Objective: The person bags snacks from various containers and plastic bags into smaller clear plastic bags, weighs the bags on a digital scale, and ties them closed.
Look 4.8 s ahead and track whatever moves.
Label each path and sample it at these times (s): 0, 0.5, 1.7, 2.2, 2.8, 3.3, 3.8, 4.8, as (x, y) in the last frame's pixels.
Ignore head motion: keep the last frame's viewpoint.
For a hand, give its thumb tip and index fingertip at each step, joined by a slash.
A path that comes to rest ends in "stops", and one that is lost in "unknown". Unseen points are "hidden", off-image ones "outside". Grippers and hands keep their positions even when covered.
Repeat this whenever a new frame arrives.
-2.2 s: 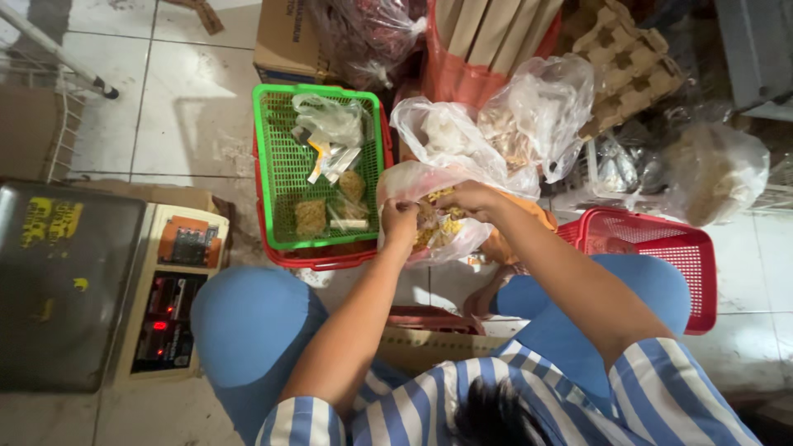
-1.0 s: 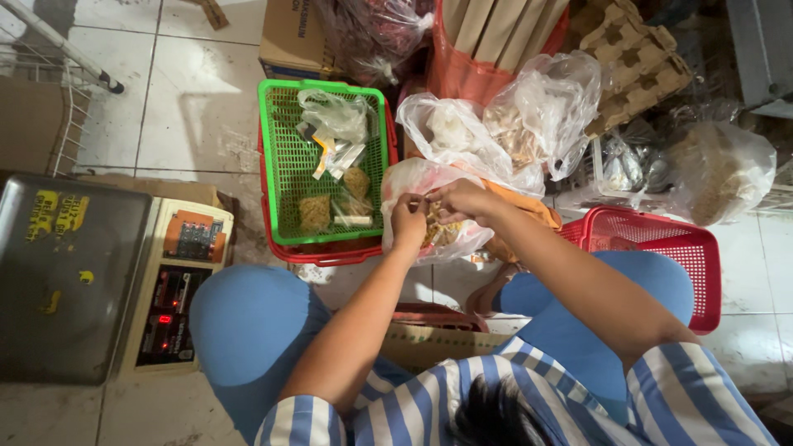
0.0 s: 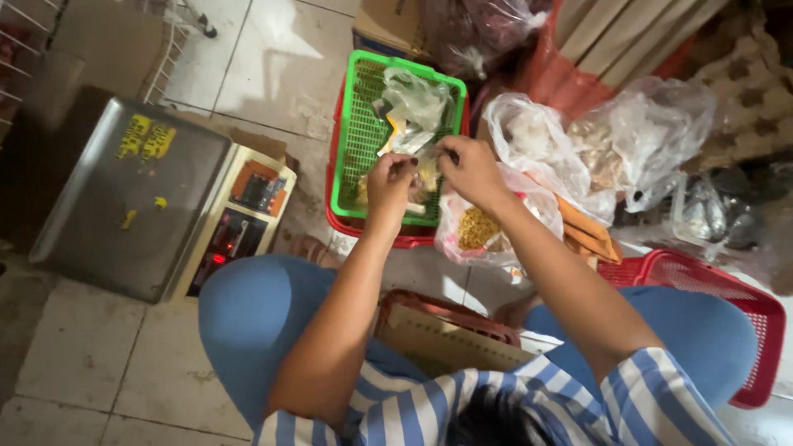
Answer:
small clear snack bag: (425, 176) (462, 213) (504, 213) (507, 226) (474, 213) (362, 190) (358, 192) (421, 182)
left hand: (415, 163)/(413, 161) (437, 177)/(442, 179) (493, 196)/(488, 197) (501, 204)/(502, 198) (467, 186)/(468, 182) (362, 201)/(357, 196) (369, 210)/(354, 196) (510, 227)/(501, 218)
right hand: (444, 158)/(439, 150) (477, 200)/(473, 190) (524, 206)/(515, 197) (517, 214)/(508, 204) (482, 200)/(476, 199) (394, 199)/(383, 192) (398, 217)/(397, 216) (528, 203)/(520, 197)

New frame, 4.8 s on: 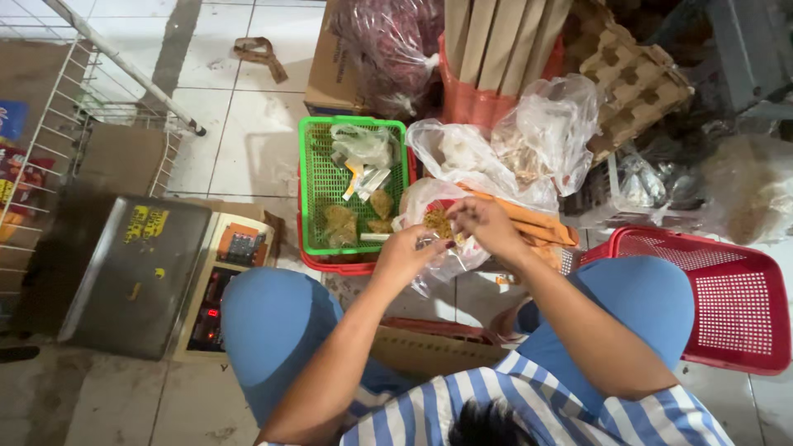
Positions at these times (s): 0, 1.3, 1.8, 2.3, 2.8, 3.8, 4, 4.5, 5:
small clear snack bag: (436, 248) (424, 218) (434, 248) (434, 252) (440, 234) hidden hidden hidden hidden
white and pink plastic bag of yellow snacks: (446, 225) (446, 225) (446, 225) (446, 225) (446, 225) (463, 228) (463, 231) stops
left hand: (441, 244)/(435, 239) (396, 214)/(396, 210) (435, 233)/(435, 229) (435, 229)/(428, 234) (440, 236)/(425, 231) (434, 261)/(393, 238) (429, 251)/(421, 245) (426, 257)/(419, 251) (428, 264)/(416, 257)
right hand: (456, 220)/(449, 217) (504, 207)/(499, 198) (439, 237)/(442, 228) (436, 236)/(439, 228) (453, 225)/(448, 225) (443, 265)/(437, 245) (438, 260)/(436, 233) (443, 259)/(435, 232) (446, 239)/(444, 226)

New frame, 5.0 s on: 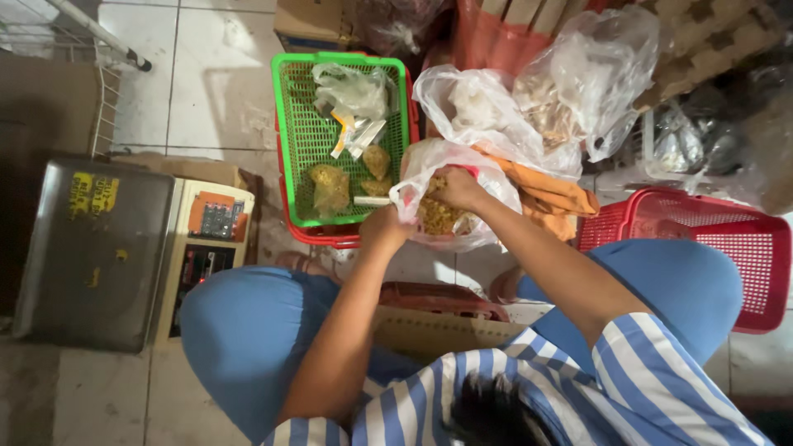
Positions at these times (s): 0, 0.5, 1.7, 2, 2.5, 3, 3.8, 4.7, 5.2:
small clear snack bag: hidden (443, 205) (433, 195) (430, 195) (429, 190) (408, 191) (429, 191) (429, 191) (421, 188)
white and pink plastic bag of yellow snacks: (456, 195) (451, 184) (436, 198) stops
left hand: (415, 225)/(403, 217) (455, 212)/(457, 196) (435, 184)/(433, 177) (425, 180)/(425, 179) (425, 179)/(420, 175) (402, 173)/(397, 175) (427, 174)/(424, 174) (423, 180)/(425, 175) (411, 167)/(398, 158)
right hand: (434, 195)/(433, 181) (450, 173)/(449, 174) (446, 178)/(436, 177) (442, 180)/(431, 178) (438, 177)/(431, 175) (420, 223)/(401, 197) (436, 189)/(430, 183) (444, 182)/(432, 173) (442, 186)/(437, 186)

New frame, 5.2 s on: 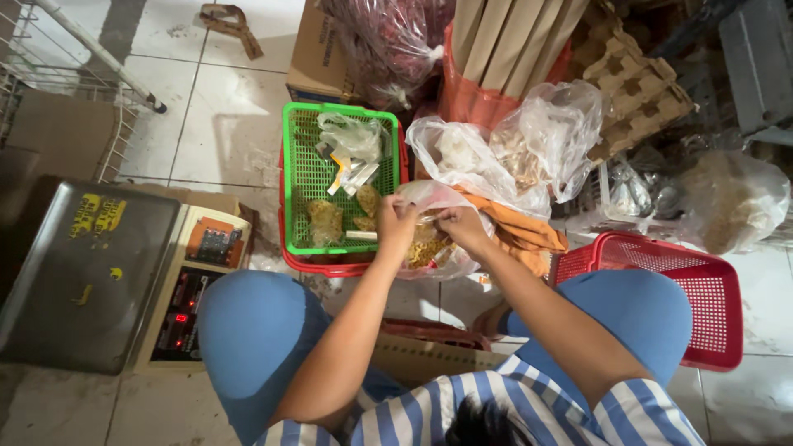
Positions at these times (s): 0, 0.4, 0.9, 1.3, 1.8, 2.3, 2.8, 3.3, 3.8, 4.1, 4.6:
small clear snack bag: (421, 225) (432, 228) (415, 220) (410, 223) (419, 230) (418, 231) (415, 222) (416, 229) (359, 202) (353, 224) (346, 224)
left hand: (412, 206)/(401, 198) (427, 198)/(429, 212) (404, 208)/(401, 205) (402, 207)/(397, 206) (413, 214)/(411, 210) (417, 220)/(417, 214) (406, 216)/(406, 211) (408, 213)/(408, 210) (342, 199)/(340, 194) (332, 216)/(329, 211) (339, 260)/(325, 252)
right hand: (440, 225)/(435, 225) (436, 217)/(433, 217) (432, 209)/(428, 213) (423, 250)/(414, 239) (443, 227)/(436, 221) (426, 221)/(419, 213) (436, 209)/(428, 200) (426, 218)/(424, 214) (366, 192)/(362, 187) (358, 201)/(355, 197) (363, 242)/(359, 235)

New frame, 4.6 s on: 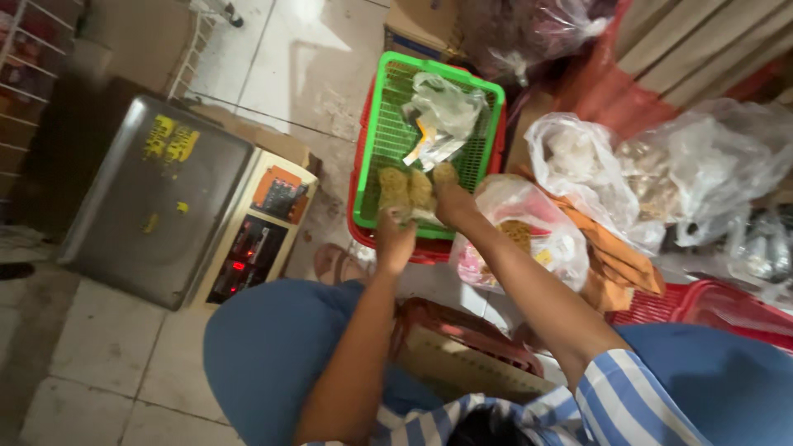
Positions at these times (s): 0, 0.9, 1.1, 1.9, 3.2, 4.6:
small clear snack bag: hidden (457, 192) (494, 203) (519, 211) (448, 266) (520, 240)
white and pink plastic bag of yellow snacks: (518, 235) (518, 235) (518, 235) (518, 235) (525, 223) (533, 215)
left hand: (409, 222)/(395, 211) (471, 211)/(456, 175) (503, 225)/(492, 176) (498, 202)/(496, 200) (467, 246)/(464, 242) (528, 237)/(526, 230)
right hand: (435, 208)/(431, 200) (466, 192)/(469, 199) (510, 205)/(504, 215) (612, 221)/(614, 214) (521, 268)/(518, 261) (501, 219)/(501, 208)

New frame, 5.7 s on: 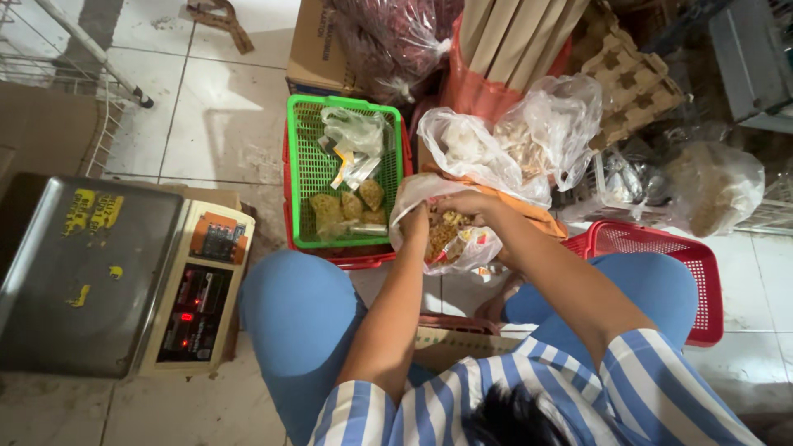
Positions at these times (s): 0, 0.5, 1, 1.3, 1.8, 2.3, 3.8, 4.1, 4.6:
small clear snack bag: (428, 221) (431, 215) (431, 212) (432, 210) (424, 204) (419, 211) (431, 217) (430, 209) (430, 203)
left hand: (424, 199)/(419, 196) (434, 205)/(436, 198) (426, 197)/(431, 200) (428, 197)/(429, 196) (417, 191)/(414, 189) (412, 189)/(409, 189) (428, 202)/(430, 199) (427, 191)/(428, 191) (423, 191)/(420, 188)
right hand: (436, 211)/(427, 209) (440, 199)/(432, 203) (440, 206)/(430, 199) (443, 201)/(434, 193) (440, 201)/(431, 200) (429, 222)/(424, 204) (446, 193)/(436, 195) (455, 188)/(443, 188) (438, 232)/(432, 210)

